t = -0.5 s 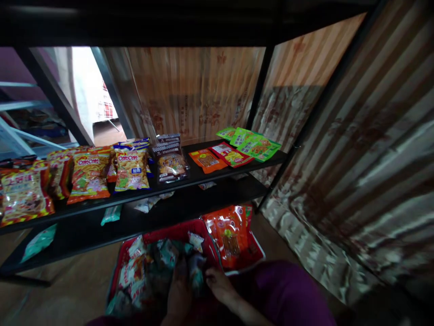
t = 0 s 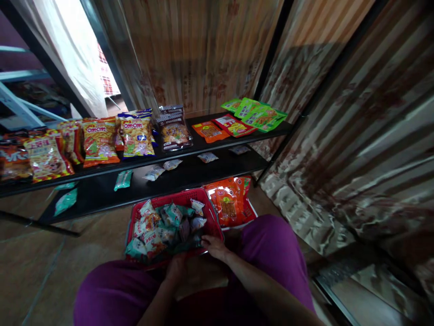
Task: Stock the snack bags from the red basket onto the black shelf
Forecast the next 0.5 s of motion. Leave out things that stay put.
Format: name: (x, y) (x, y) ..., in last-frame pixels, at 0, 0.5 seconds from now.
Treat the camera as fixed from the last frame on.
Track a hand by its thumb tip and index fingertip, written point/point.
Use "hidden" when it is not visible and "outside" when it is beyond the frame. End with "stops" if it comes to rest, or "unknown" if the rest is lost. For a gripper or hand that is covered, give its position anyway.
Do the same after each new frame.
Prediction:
left hand: (182, 264)/(188, 256) (181, 255)/(185, 251)

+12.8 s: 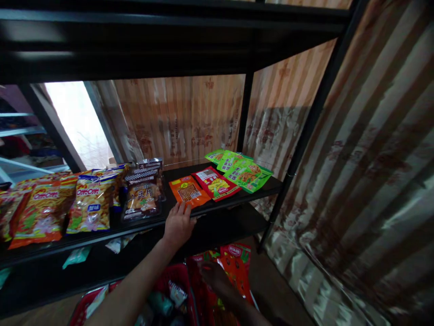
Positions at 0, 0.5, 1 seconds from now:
flat orange snack-stick pouch: (189, 192) (191, 205) (190, 237)
left hand: (191, 217)/(190, 206) (179, 218)/(185, 217) (170, 213)/(168, 213)
right hand: (200, 270)/(197, 269) (206, 246)/(204, 246) (226, 237)/(208, 242)

